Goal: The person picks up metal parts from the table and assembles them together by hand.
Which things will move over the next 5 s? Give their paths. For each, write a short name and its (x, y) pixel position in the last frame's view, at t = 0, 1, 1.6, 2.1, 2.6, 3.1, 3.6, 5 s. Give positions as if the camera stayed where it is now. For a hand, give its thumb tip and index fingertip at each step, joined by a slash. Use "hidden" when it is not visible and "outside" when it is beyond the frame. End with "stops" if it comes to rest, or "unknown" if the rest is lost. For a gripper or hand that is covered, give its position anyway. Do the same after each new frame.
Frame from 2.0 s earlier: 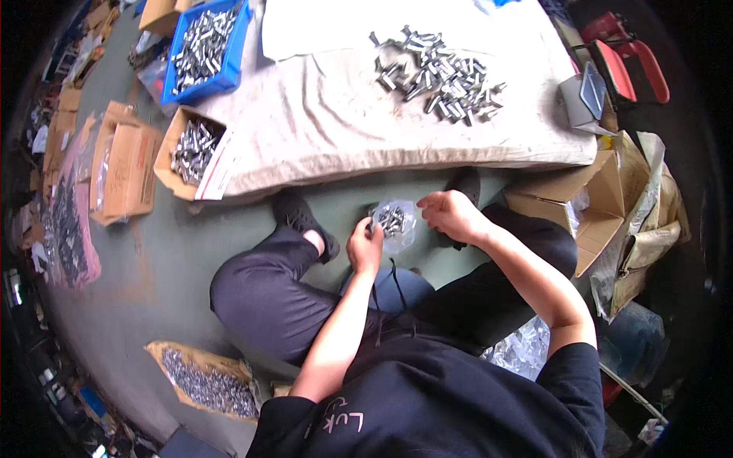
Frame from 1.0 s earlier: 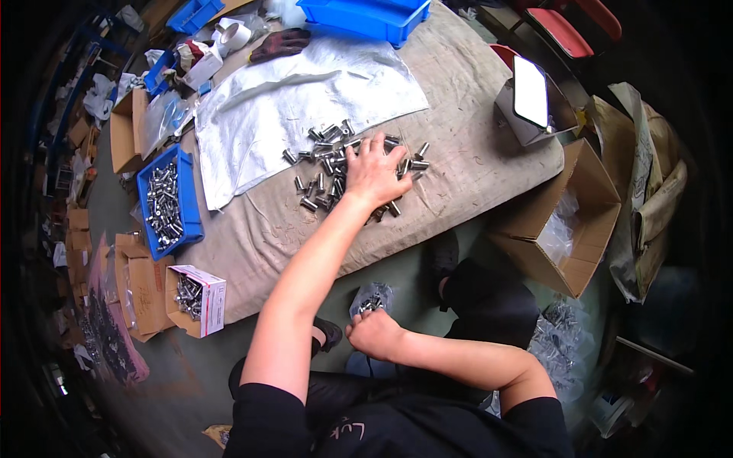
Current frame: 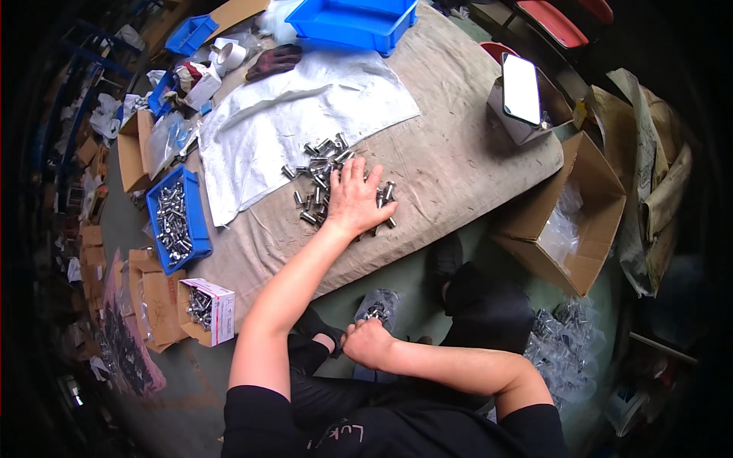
handful of shiny metal sleeve bolts: hidden hidden (347, 172) (281, 197) (266, 255) (289, 344) (319, 381) (310, 408)
left hand: (391, 201)/(377, 167) (379, 199)/(365, 165) (352, 174)/(354, 160) (272, 187)/(282, 167) (244, 244)/(248, 229) (276, 331)/(279, 316) (297, 367)/(304, 361) (306, 396)/(309, 383)
right hand: (356, 346)/(355, 338) (347, 348)/(346, 342) (341, 350)/(340, 341) (352, 328)/(350, 318) outside outside (333, 386)/(332, 372) (327, 393)/(316, 381)

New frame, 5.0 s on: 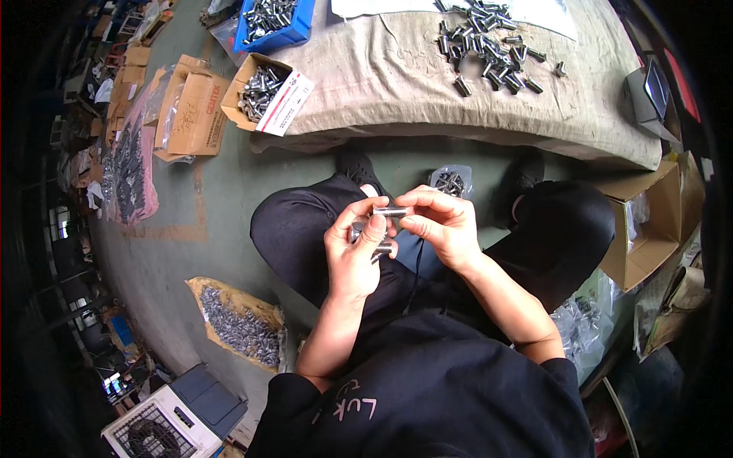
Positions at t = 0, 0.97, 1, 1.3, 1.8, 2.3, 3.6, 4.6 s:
handful of shiny metal sleeve bolts: (370, 238) (373, 242) (373, 242) (377, 241) (386, 246) stops
left hand: (378, 215)/(385, 201) (387, 223)/(385, 206) (387, 223)/(383, 205) (390, 221)/(386, 202) (372, 208)/(402, 205) (371, 213)/(393, 212) (361, 204)/(389, 216) (371, 205)/(392, 206)
right hand: (405, 224)/(400, 200) (406, 229)/(400, 204) (406, 229)/(401, 204) (405, 226)/(400, 204) (411, 220)/(413, 208) (392, 238)/(387, 223) (405, 238)/(408, 225) (401, 236)/(394, 221)

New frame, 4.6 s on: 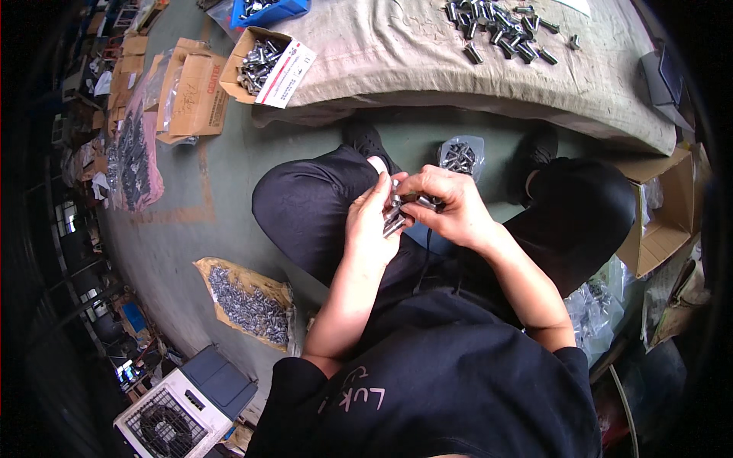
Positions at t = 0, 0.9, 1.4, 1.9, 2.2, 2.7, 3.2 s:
handful of shiny metal sleeve bolts: (395, 215) (384, 213) (406, 204) (433, 195) (406, 219) (425, 196) (431, 192)
left hand: (379, 176)/(401, 177) (369, 179)/(380, 163) (371, 178)/(379, 164) (357, 171)/(370, 159) (348, 171)/(375, 154) (377, 215)/(398, 168) (396, 207)/(400, 190)
right hand: (410, 209)/(403, 192) (419, 196)/(421, 183) (394, 221)/(393, 201) (413, 207)/(413, 192) (394, 226)/(385, 208) (408, 207)/(404, 189) (416, 199)/(412, 186)

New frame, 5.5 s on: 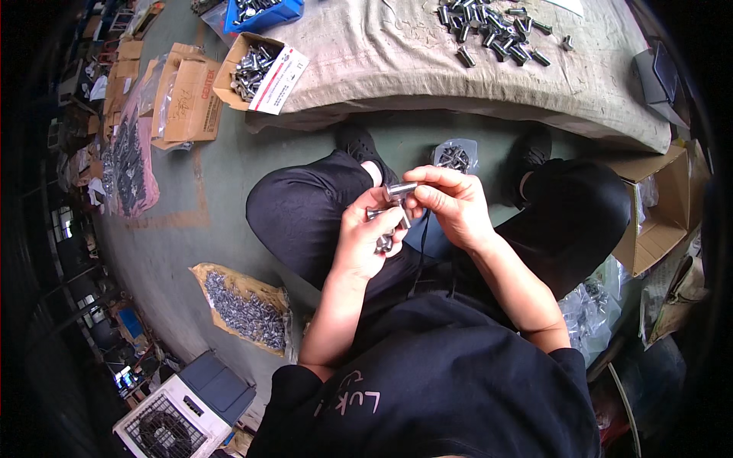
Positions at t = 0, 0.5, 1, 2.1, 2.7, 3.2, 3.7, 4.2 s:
left hand: (393, 204)/(400, 192) (377, 203)/(387, 183) (381, 206)/(389, 184) unknown
right hand: (420, 192)/(407, 177) (414, 205)/(410, 190) (411, 203)/(415, 183) (415, 196)/(407, 194) (415, 200)/(406, 185) (419, 201)/(414, 184) (404, 197)/(398, 205) (405, 206)/(405, 188)

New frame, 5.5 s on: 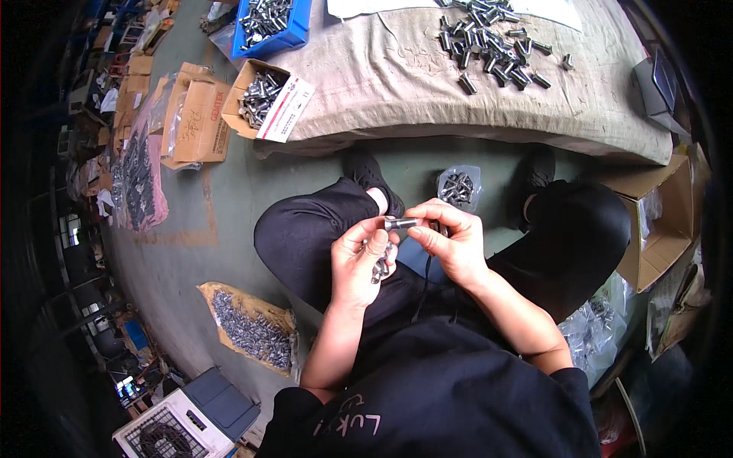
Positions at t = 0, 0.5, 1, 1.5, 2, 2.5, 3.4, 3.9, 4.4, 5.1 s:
left hand: (378, 230)/(389, 219) (382, 231)/(387, 209) (376, 221)/(385, 198) (385, 226)/(388, 211) (389, 235)/(383, 212) (383, 234)/(383, 211) (377, 228)/(381, 221) (385, 237)/(381, 224) (358, 218)/(381, 206) (374, 229)/(384, 224)
right hand: (411, 234)/(408, 216) (420, 224)/(415, 211) (398, 236)/(394, 229) (411, 233)/(408, 215) (411, 234)/(409, 214) (407, 243)/(404, 225) (403, 252)/(404, 231) (415, 228)/(406, 215) (395, 254)/(385, 242) (409, 236)/(404, 221)

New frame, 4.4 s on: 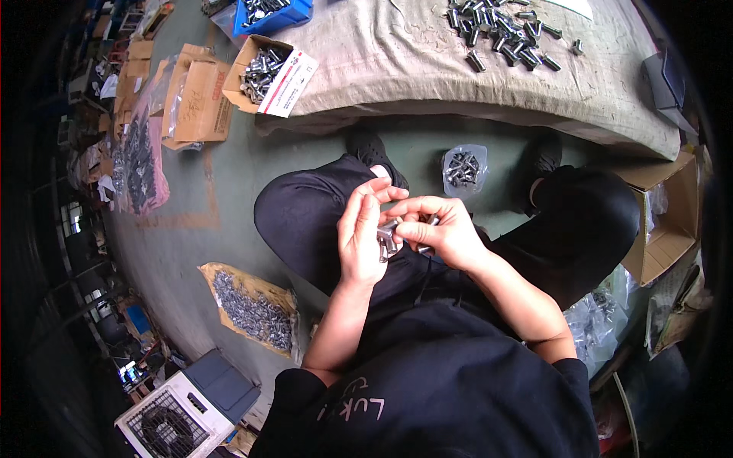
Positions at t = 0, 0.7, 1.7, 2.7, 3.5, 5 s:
handful of shiny metal sleeve bolts: (388, 239) (376, 246) (380, 239) (382, 245) (386, 234) (435, 219)
left hand: (362, 191)/(386, 180) (378, 204)/(388, 200) (393, 219)/(391, 190) (387, 212)/(388, 189) (374, 197)/(386, 179) (385, 209)/(388, 191)
right hand: (400, 230)/(389, 217) (415, 212)/(409, 196) (424, 206)/(415, 194) (414, 213)/(410, 197) (435, 190)/(425, 193) (415, 207)/(409, 197)

